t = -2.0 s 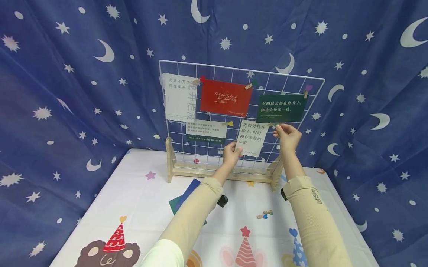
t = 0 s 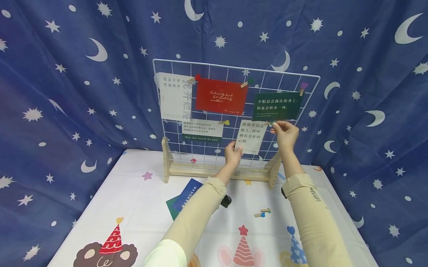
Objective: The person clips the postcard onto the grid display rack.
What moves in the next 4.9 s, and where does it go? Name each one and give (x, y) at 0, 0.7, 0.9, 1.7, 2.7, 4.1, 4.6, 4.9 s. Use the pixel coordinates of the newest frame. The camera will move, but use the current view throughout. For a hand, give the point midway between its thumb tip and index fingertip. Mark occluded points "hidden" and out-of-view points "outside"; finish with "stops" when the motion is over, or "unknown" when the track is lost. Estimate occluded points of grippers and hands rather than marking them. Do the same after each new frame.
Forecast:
left hand: (241, 144) (237, 144) (236, 145) (233, 151) (223, 156) (183, 176) (179, 187) (181, 191)
right hand: (274, 122) (273, 124) (273, 123) (277, 127) (276, 141) (274, 174) (271, 192) (272, 198)

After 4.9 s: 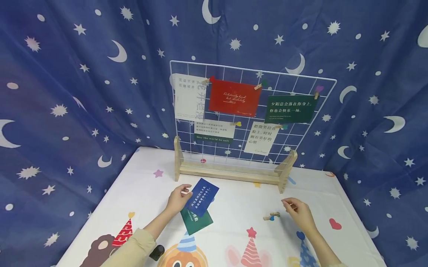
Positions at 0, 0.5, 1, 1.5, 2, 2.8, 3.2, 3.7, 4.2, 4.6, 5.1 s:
blue postcard: (201, 197) (203, 197) (205, 195) (203, 194) (205, 193) (208, 190) (205, 185) (207, 183) (204, 182) (197, 175) (193, 175)
left hand: (191, 189) (195, 191) (197, 197) (197, 199) (198, 197) (195, 188) (192, 184) (196, 185) (191, 184) (184, 178) (179, 178)
right hand: (282, 201) (282, 205) (281, 205) (279, 207) (280, 210) (276, 210) (275, 213) (276, 215) (275, 215) (276, 216) (275, 209)

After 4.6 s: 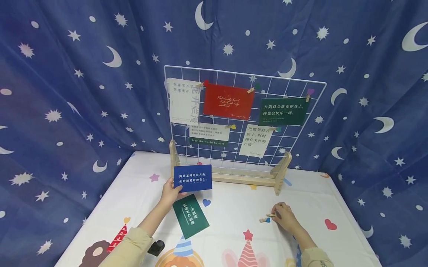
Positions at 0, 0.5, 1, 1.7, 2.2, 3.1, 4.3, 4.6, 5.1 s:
blue postcard: (193, 178) (188, 178) (188, 176) (188, 175) (189, 174) (194, 165) (191, 162) stops
wooden clip with green heart: (272, 215) (270, 210) (267, 197) (261, 190) (249, 186) (227, 165) (218, 151) stops
left hand: (180, 182) (175, 182) (175, 180) (174, 179) (176, 179) (179, 170) (179, 165) (181, 162) (181, 162)
right hand: (272, 217) (271, 211) (267, 195) (262, 191) (250, 188) (227, 166) (220, 150) stops

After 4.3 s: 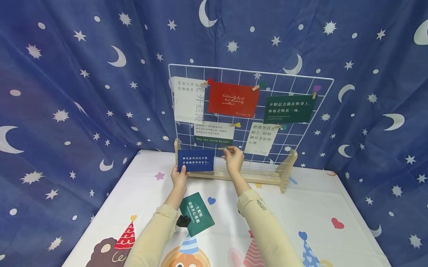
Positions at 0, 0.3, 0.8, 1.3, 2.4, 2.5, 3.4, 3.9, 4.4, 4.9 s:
blue postcard: (196, 161) (198, 159) (197, 158) (199, 157) (198, 155) (198, 155) (199, 156) (197, 156) (201, 156) (202, 154)
left hand: (184, 164) (186, 160) (185, 160) (186, 158) (188, 160) (189, 160) (188, 165) (190, 162) (194, 163) (193, 164)

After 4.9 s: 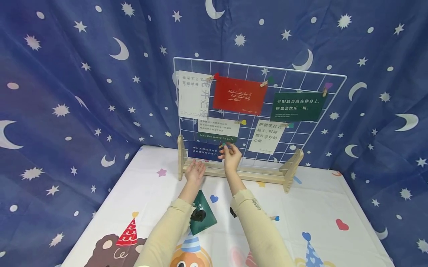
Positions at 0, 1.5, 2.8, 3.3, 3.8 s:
left hand: (196, 160) (198, 171) (189, 178) (187, 183) (187, 196)
right hand: (224, 144) (233, 161) (250, 185) (261, 200) (280, 212)

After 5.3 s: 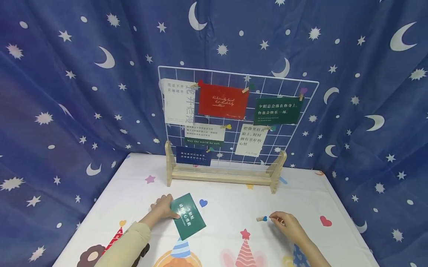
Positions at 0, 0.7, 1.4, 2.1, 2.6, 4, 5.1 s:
green postcard: (188, 216) (182, 214) (182, 223) (190, 222) (200, 207) (225, 202) (240, 190)
wooden clip with blue heart: (262, 219) (262, 219) (262, 218) (262, 219) (263, 219) (270, 210) (274, 194)
left hand: (175, 210) (171, 211) (170, 214) (176, 219) (186, 211) (210, 201) (226, 195)
right hand: (270, 218) (266, 216) (264, 218) (264, 220) (265, 219) (270, 207) (276, 194)

